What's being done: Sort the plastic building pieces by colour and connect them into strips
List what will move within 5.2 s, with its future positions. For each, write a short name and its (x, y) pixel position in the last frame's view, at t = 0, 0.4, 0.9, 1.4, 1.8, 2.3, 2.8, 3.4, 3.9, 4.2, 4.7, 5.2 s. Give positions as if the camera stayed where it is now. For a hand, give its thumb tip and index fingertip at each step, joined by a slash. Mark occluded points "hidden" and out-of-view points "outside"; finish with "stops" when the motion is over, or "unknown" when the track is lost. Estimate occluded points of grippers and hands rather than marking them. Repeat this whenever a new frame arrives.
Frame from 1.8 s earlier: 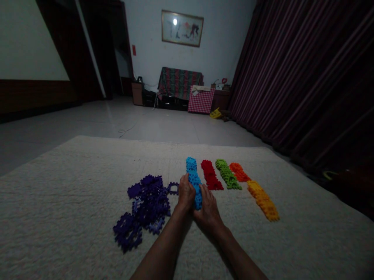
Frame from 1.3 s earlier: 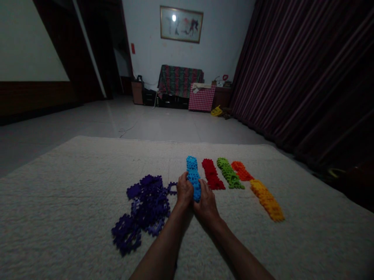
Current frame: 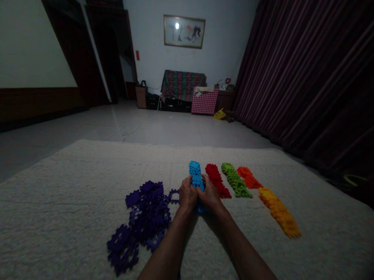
row of light blue building pieces: (198, 183) (198, 185) (200, 195) stops
right hand: (197, 186)/(199, 175) (199, 183)/(199, 172) (197, 167)/(191, 161) (197, 167)/(191, 163) (200, 165)/(192, 156) (201, 167)/(191, 159) (205, 169)/(199, 164) (202, 175)/(199, 172) (195, 166)/(189, 164) (198, 166)/(191, 163) (203, 179)/(198, 174) (201, 180)/(198, 174)

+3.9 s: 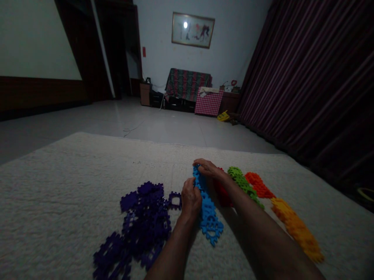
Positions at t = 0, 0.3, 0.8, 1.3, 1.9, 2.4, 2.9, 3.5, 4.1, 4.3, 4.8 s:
right hand: (200, 168)/(193, 166) (203, 169)/(195, 165) (208, 184)/(203, 177) (206, 184)/(203, 178) (206, 176)/(203, 174) (203, 169)/(197, 160) (199, 174)/(196, 171) (201, 182)/(197, 182) (203, 170)/(198, 162) (204, 171)/(198, 162) (199, 170)/(196, 162)

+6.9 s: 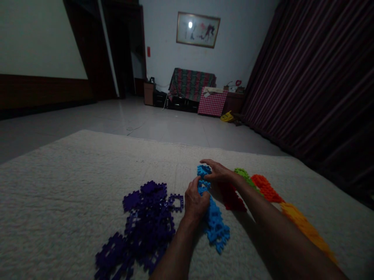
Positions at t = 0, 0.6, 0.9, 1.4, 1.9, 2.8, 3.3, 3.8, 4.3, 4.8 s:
left hand: (203, 192)/(201, 177) (203, 191)/(198, 176) (204, 192)/(198, 176) (203, 192)/(198, 175) (203, 191)/(198, 175) (204, 192)/(199, 175) (206, 195)/(203, 175) (204, 190)/(204, 182) (205, 191)/(205, 184) (205, 191)/(207, 185)
right hand: (207, 176)/(200, 162) (208, 177)/(201, 165) (210, 187)/(203, 182) (210, 174)/(205, 173) (209, 175)/(204, 172) (210, 178)/(205, 178) (211, 189)/(207, 190) (212, 191)/(211, 188) (217, 185)/(214, 183) (214, 177)/(208, 175)

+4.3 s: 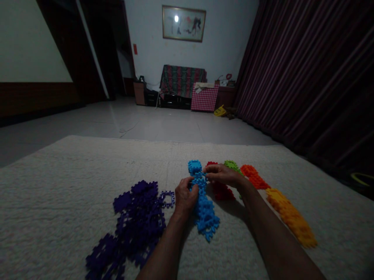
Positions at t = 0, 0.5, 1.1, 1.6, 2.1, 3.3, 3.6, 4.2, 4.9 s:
row of light blue building pieces: (202, 199) (202, 199) (202, 199) (202, 199) (202, 198) (201, 195) (196, 172) stops
right hand: (205, 178)/(203, 177) (203, 171)/(198, 170) (206, 172)/(201, 173) (206, 180)/(205, 186) (205, 173)/(199, 171) (204, 180)/(202, 181) (205, 175)/(201, 175) (205, 185)/(198, 184) (204, 184)/(201, 184)

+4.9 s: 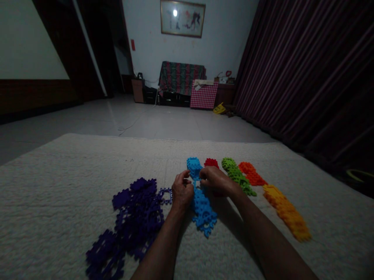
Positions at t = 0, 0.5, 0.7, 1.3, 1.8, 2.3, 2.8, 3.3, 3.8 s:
left hand: (189, 186)/(190, 172) (190, 185)/(191, 172) (190, 186)/(191, 172) (186, 170)/(181, 161) (194, 183)/(193, 177) (212, 209)/(198, 186) (205, 205)/(201, 190) (202, 203)/(196, 185) (200, 202)/(198, 187)
right hand: (202, 181)/(200, 181) (202, 171)/(199, 168) (202, 176)/(198, 174) (202, 219)/(196, 193) (202, 214)/(200, 194) (210, 216)/(201, 193) (210, 196)/(205, 193) (208, 191)/(205, 187) (205, 183)/(201, 179)

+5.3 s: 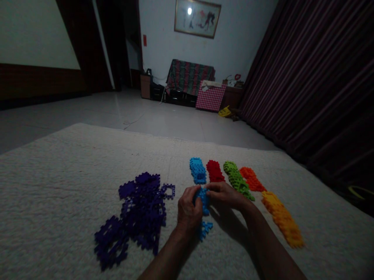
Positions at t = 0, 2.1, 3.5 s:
bunch of light blue building pieces: (203, 204) (202, 213) (202, 221)
left hand: (197, 198)/(202, 187) (193, 201)/(198, 184) (191, 196)/(190, 181)
right hand: (206, 193)/(202, 196) (208, 181)/(201, 177) (209, 183)/(207, 184)

